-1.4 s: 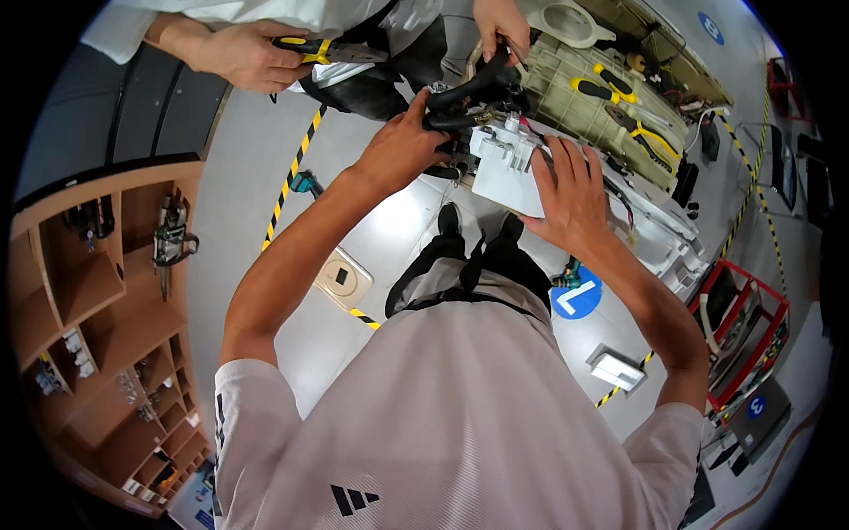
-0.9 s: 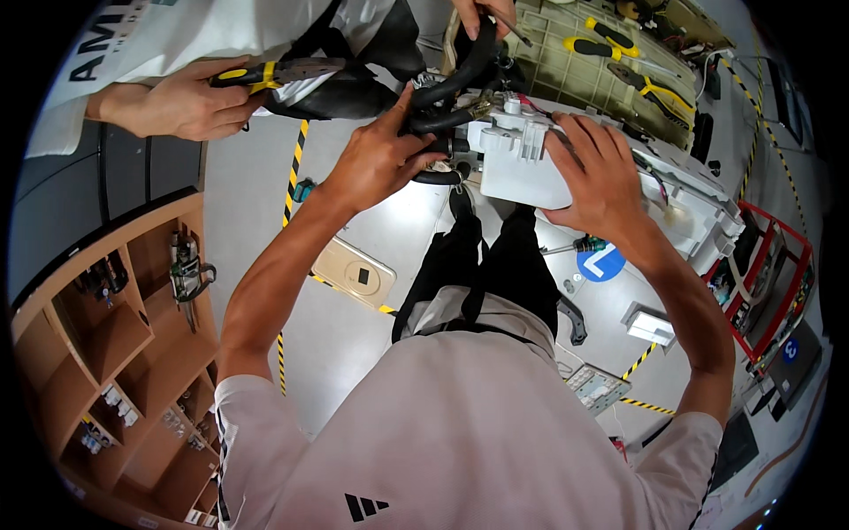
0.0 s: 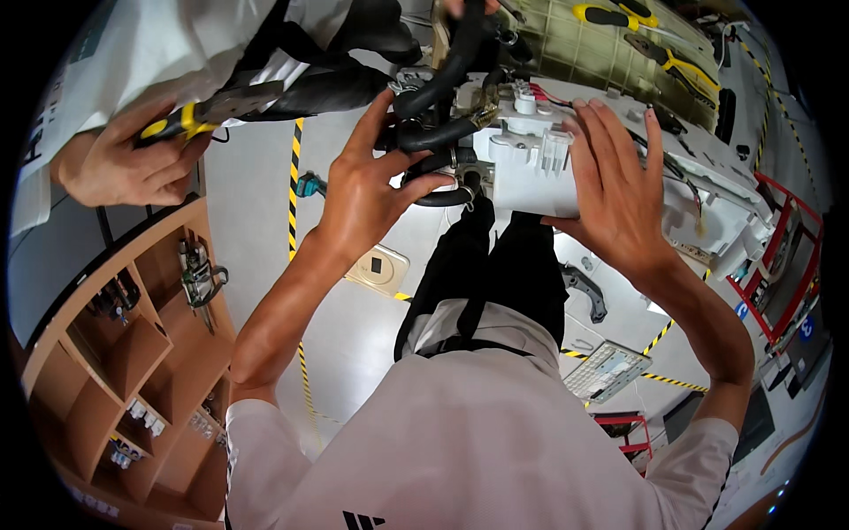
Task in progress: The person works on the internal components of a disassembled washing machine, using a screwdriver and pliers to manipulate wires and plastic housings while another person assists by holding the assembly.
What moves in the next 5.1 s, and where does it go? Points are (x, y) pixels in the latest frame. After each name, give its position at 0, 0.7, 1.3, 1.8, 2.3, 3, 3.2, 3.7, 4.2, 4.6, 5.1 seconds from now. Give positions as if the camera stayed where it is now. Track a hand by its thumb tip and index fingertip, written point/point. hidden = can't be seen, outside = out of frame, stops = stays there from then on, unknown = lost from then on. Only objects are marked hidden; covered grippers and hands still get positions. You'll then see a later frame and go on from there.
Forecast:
short black rubber hose with wire clamp: (443, 199) (443, 199) (443, 199) (456, 182) (463, 172) (473, 159) (474, 166) (464, 197) (443, 209) (444, 214) (431, 230)
left hand: (441, 179)/(420, 151) (424, 183)/(417, 151) (432, 213)/(422, 188) (462, 199)/(444, 182) (473, 174)/(447, 191) (482, 177)/(445, 181) (482, 182)/(445, 187) (480, 214)/(442, 208) (450, 221)/(453, 207) (439, 231)/(452, 211) (414, 234)/(436, 214)
right hand: (563, 218)/(565, 132) (587, 211)/(572, 140) (551, 205)/(559, 133) (503, 184)/(572, 108) (483, 140)/(555, 115) (508, 113)/(550, 123) (508, 113)/(551, 124) (503, 113)/(547, 119) (501, 133)/(555, 122) (484, 215)/(487, 199) (427, 243)/(440, 221)

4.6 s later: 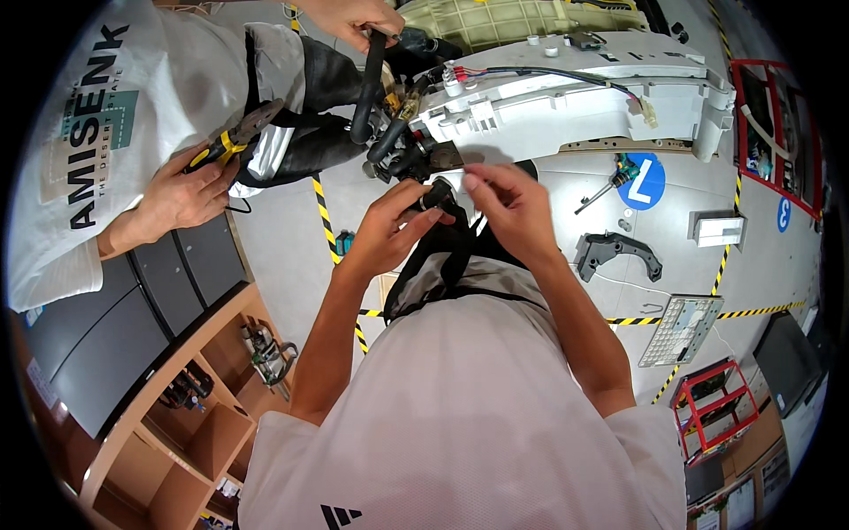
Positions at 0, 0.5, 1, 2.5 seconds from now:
short black rubber hose with wire clamp: (434, 196) (427, 212) (433, 194) (452, 169)
left hand: (438, 214)/(444, 196) (423, 226)/(433, 203) (436, 205)/(429, 180) (434, 161)/(423, 153)
right hand: (465, 184)/(466, 173) (429, 224)/(434, 203) (458, 199)/(458, 192) (521, 128)/(493, 132)

